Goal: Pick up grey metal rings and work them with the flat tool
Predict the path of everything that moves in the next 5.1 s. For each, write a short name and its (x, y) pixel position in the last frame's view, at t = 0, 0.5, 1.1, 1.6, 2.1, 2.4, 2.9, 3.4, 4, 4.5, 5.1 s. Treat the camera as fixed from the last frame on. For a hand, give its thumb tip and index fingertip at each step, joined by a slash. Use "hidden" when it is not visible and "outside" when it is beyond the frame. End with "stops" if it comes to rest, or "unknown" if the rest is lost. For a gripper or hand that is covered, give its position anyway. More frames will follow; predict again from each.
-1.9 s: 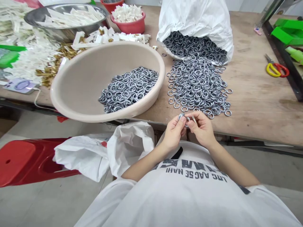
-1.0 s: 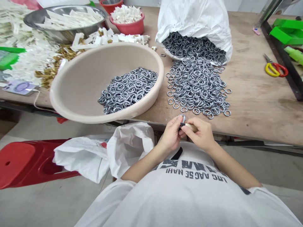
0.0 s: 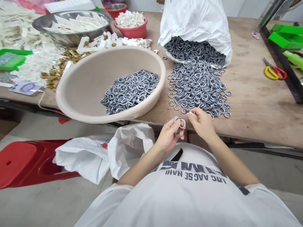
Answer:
flat blade tool with cream handle: (191, 113) (187, 114) (196, 117) (194, 119) (196, 120) (193, 123) (197, 120) (194, 122) (194, 123) (191, 128) (190, 127)
left hand: (181, 120)/(182, 125) (176, 117)/(175, 126) (176, 114)/(177, 120) (185, 118)/(184, 121) (186, 118)/(185, 120) (186, 118)/(186, 121) (187, 119)/(185, 123) (183, 117)/(183, 125) (184, 119)/(186, 124) (182, 117)/(183, 126) (183, 119)/(183, 127)
right hand: (187, 114)/(188, 114) (187, 116)/(186, 114) (190, 117)/(190, 119) (189, 120)/(188, 120) (190, 120)/(189, 121) (186, 124)/(186, 123) (189, 123)/(189, 124) (185, 127)/(187, 127) (184, 128)/(186, 121) (185, 131)/(188, 128) (186, 128)/(191, 132)

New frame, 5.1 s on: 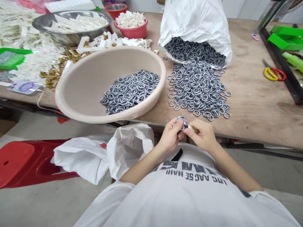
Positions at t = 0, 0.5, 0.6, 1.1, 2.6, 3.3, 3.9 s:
flat blade tool with cream handle: (190, 127) (190, 127) (191, 127) (192, 124) (195, 119) stops
left hand: (183, 120)/(183, 127) (181, 118)/(181, 125) (181, 118)/(181, 124) (184, 119)/(184, 125) stops
right hand: (186, 129)/(191, 133) (182, 129)/(185, 128) (182, 128)/(185, 128) (185, 124)/(186, 127) (190, 120)/(188, 120) stops

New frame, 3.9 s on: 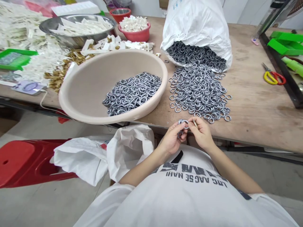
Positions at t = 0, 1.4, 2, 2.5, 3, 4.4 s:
flat blade tool with cream handle: (195, 123) (195, 122) (193, 122) (194, 122) (197, 120) (200, 111)
bunch of grey metal rings: (183, 124) (182, 122) (180, 121) (181, 122) (183, 123) (185, 114)
left hand: (186, 123)/(186, 126) (187, 123)/(187, 126) (185, 122)/(183, 127) (186, 124)/(185, 127) (190, 124)/(188, 129) (191, 116)/(191, 119)
right hand: (189, 123)/(188, 124) (190, 122)/(188, 122) (188, 122)/(186, 122) (189, 123)/(187, 123) (192, 121)/(190, 124) (193, 112)/(194, 116)

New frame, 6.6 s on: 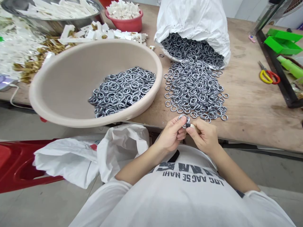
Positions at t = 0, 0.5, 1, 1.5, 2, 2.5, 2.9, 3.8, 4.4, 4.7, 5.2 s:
flat blade tool with cream handle: (191, 125) (193, 123) (197, 114) (177, 116) (130, 67) (116, 60) (196, 81) (211, 114) (210, 114) (202, 118) (205, 116)
bunch of grey metal rings: (184, 120) (186, 121) (163, 114) hidden hidden hidden hidden hidden hidden hidden hidden
bunch of grey metal rings: hidden hidden hidden hidden hidden hidden hidden hidden (199, 115) (197, 117) (200, 122)
left hand: (187, 117)/(182, 126) (188, 119)/(186, 126) (165, 112)/(169, 117) (121, 82)/(114, 90) (123, 80)/(124, 91) (118, 76)/(105, 60) (140, 113)/(142, 108) (203, 119)/(201, 119) (200, 120)/(201, 121) (200, 120)/(197, 123) (202, 127)/(199, 130)
right hand: (187, 128)/(193, 133) (187, 127)/(188, 121) (187, 119)/(177, 117) (168, 119)/(165, 121) (123, 72)/(129, 78) (114, 67)/(123, 73) (184, 81)/(182, 87) (205, 114)/(201, 116) (207, 114)/(203, 117) (199, 121)/(203, 128) (209, 112)/(206, 119)

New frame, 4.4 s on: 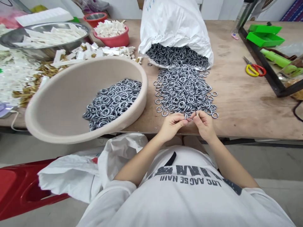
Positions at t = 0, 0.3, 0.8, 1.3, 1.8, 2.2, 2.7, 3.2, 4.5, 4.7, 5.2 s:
flat blade tool with cream handle: (197, 115) (190, 120) (194, 117) (197, 115) (194, 114) (190, 115) (182, 121) (180, 121) (197, 118) (200, 118) (198, 121)
bunch of grey metal rings: (187, 117) (185, 119) (189, 124) (181, 116) (184, 119) (182, 115) (178, 116) (177, 116) (175, 124) (176, 125) (183, 124)
left hand: (188, 122)/(190, 122) (188, 122)/(186, 125) (190, 128)/(189, 131) (181, 115)/(184, 119) (188, 120)/(183, 126) (184, 117)/(184, 122) (177, 112)/(178, 118) (176, 111)/(177, 119) (178, 123)/(180, 126) (180, 124)/(177, 127) (188, 129)/(188, 127)
right hand: (193, 115)/(191, 118) (187, 123)/(193, 128) (196, 113)/(196, 119) (193, 116)/(194, 116) (187, 114)/(187, 115) (183, 118)/(183, 114) (179, 124)/(181, 124) (177, 125)/(180, 125) (192, 121)/(197, 120) (196, 119)/(197, 120) (189, 121)/(191, 122)

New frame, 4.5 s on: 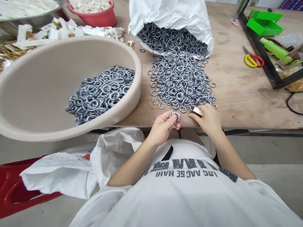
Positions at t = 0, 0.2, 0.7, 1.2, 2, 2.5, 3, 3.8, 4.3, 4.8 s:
flat blade tool with cream handle: (196, 110) (200, 110) (199, 112) (192, 115) (196, 114) (189, 120) (189, 116) (194, 117) (184, 122) (186, 110)
bunch of grey metal rings: (175, 116) (175, 117) (183, 117) (182, 118) (183, 121) (181, 119) (180, 121) (185, 125) (178, 122) (172, 130)
left hand: (178, 115)/(179, 119) (180, 116)/(177, 119) (189, 121)/(188, 119) (187, 122)/(186, 122) (188, 124)/(188, 128) (185, 123)/(183, 124) (183, 126)/(183, 129) (184, 125)/(184, 122) (178, 115)/(182, 122) (178, 116)/(180, 121)
right hand: (191, 113)/(197, 112) (195, 111)/(197, 112) (190, 113)/(190, 114) (188, 118)/(187, 116) (189, 115)/(190, 118) (187, 124)/(186, 127) (190, 117)/(189, 123) (185, 121)/(186, 120) (174, 130)/(176, 121) (184, 112)/(183, 106)

